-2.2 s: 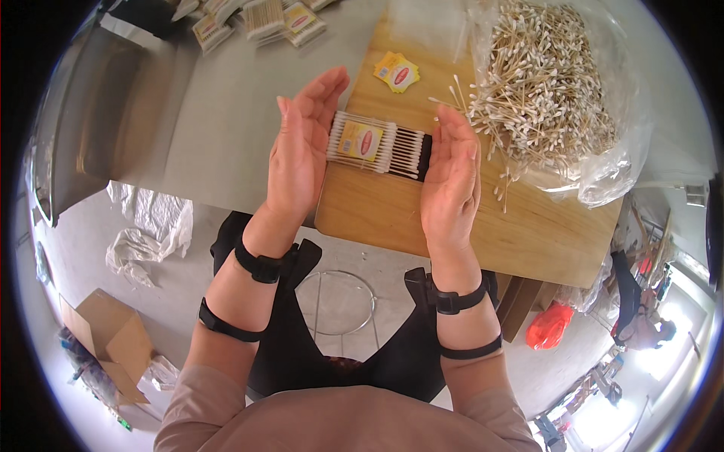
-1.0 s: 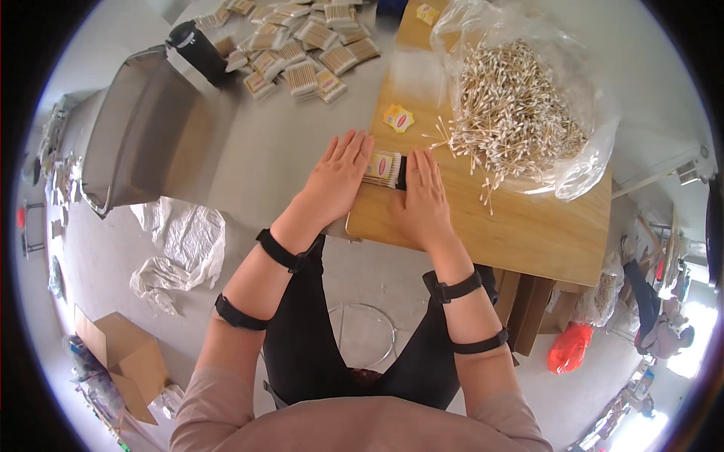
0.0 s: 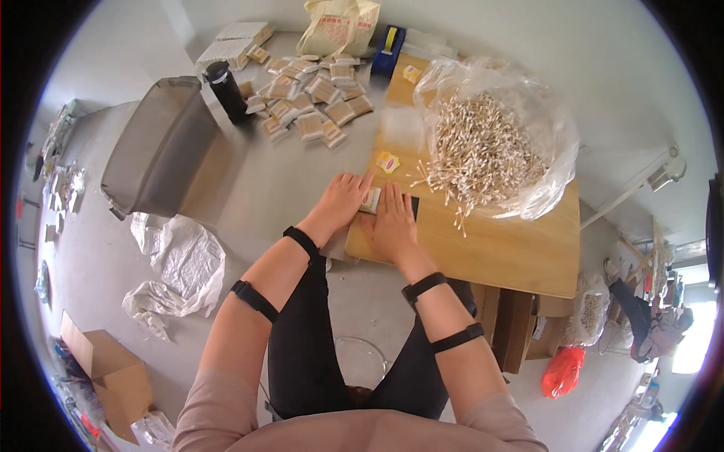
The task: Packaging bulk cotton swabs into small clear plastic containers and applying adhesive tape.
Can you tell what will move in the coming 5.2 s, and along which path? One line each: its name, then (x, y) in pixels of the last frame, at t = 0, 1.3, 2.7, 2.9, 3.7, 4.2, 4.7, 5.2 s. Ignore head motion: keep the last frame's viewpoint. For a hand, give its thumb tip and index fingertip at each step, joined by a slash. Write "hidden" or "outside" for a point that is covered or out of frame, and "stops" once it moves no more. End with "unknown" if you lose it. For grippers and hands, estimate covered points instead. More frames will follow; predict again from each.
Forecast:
clear packet of cotton swabs with yellow label: (370, 200) (382, 307) (413, 344) (421, 342) (418, 312) (418, 266) (408, 236) (405, 253)
left hand: (360, 195)/(371, 173) (387, 305)/(398, 288) (425, 358)/(432, 345) (433, 358)/(435, 348) (426, 328)/(428, 316) (419, 255)/(412, 259) (405, 226)/(409, 224) (403, 235)/(409, 237)
right hand: (366, 219)/(388, 188) (384, 314)/(387, 310) (417, 349)/(427, 347) (426, 341)/(435, 339) (434, 308)/(438, 308) (431, 256)/(429, 255) (415, 228)/(418, 233) (416, 240)/(414, 244)

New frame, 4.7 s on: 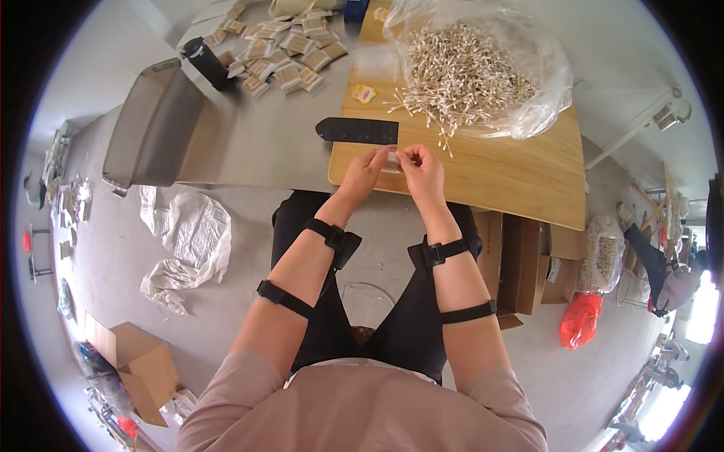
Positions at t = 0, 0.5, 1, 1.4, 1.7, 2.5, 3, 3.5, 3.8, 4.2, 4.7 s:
clear packet of cotton swabs with yellow label: (391, 163) (388, 179) (382, 214) (387, 224) (389, 237) (397, 238) (396, 210) (388, 163) (390, 169) (390, 173) (397, 218)
left hand: (386, 152)/(392, 152) (382, 159)/(391, 163) (373, 192)/(380, 197) (377, 205)/(382, 208) (390, 221)/(393, 225) (401, 229)/(397, 223) (387, 191)/(382, 197) (385, 148)/(387, 148) (379, 151)/(393, 155) (380, 154)/(393, 157) (404, 229)/(406, 221)
right hand: (397, 154)/(401, 159) (397, 165)/(397, 169) (398, 202)/(398, 204) (405, 213)/(404, 215) (395, 228)/(401, 224) (411, 226)/(419, 226) (415, 197)/(416, 200) (393, 153)/(392, 159) (398, 156)/(392, 163) (400, 158)/(395, 163) (410, 191)/(414, 194)

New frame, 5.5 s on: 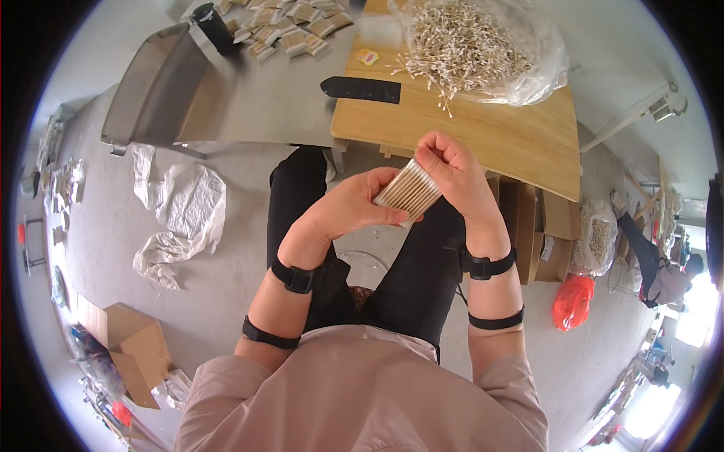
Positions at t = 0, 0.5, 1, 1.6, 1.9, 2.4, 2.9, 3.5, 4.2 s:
clear packet of cotton swabs with yellow label: (408, 192) (395, 212) (389, 194) (376, 194) (314, 59) hidden hidden hidden hidden
small empty clear plastic bag: hidden hidden hidden hidden hidden hidden (372, 26) (373, 126) (381, 172)
left hand: (412, 217)/(418, 184) (407, 223)/(402, 206) (393, 185)/(392, 183) (366, 182)/(360, 185) (308, 59)/(304, 62) (376, 55)/(380, 41) (384, 54)/(379, 33) (374, 143)/(369, 127) (385, 182)/(382, 187)
right hand: (415, 151)/(418, 159) (395, 187)/(402, 187) (400, 188)/(408, 186) (390, 182)/(407, 186) (395, 118)/(405, 126) (393, 112)/(401, 121) (392, 111)/(399, 120) (386, 128)/(384, 126) (394, 186)/(393, 170)

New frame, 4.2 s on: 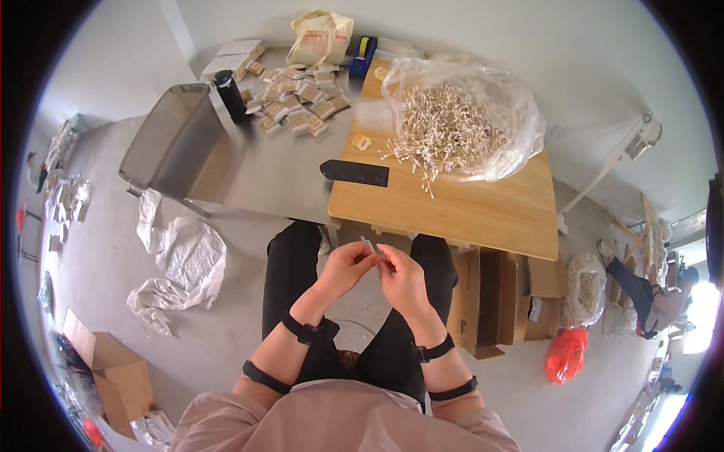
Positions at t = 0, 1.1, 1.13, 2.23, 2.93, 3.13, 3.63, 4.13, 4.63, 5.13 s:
small empty clear plastic bag: (370, 249) (366, 245) (365, 245) (319, 171) (348, 172) (339, 170) (346, 171) (339, 171) stops
left hand: (373, 258)/(370, 262) (369, 259)/(372, 227) (367, 256)/(369, 224) (317, 184)/(317, 167) (340, 190)/(354, 150) (332, 189)/(347, 151) (349, 190)/(356, 160) (384, 191)/(374, 167) (384, 194)/(374, 174) unknown
right hand: (381, 261)/(379, 247) (367, 253)/(362, 239) (363, 250)/(359, 237) (400, 200)/(401, 199) (399, 199)/(401, 199) (399, 199)/(402, 200) (400, 199)/(402, 199) (401, 194)/(403, 194) (403, 196)/(406, 196) (420, 194)/(425, 193)

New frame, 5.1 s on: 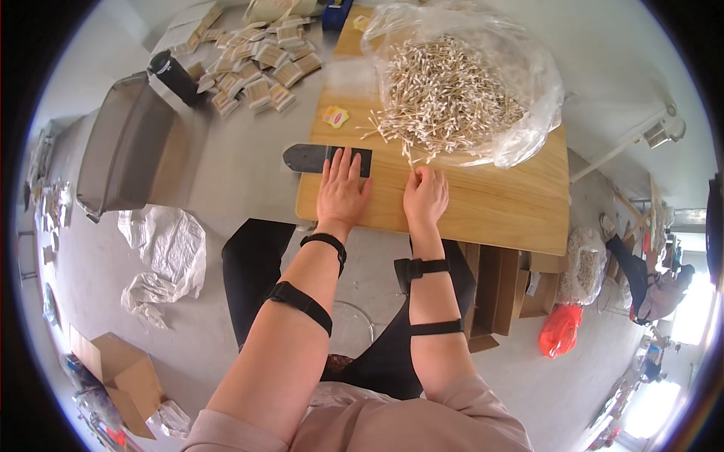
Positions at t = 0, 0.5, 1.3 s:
small bunch of loose cotton swabs: (411, 163) (376, 178) (379, 182)
right hand: (412, 175)/(418, 173) (385, 180)/(390, 172) (404, 171)/(405, 165)

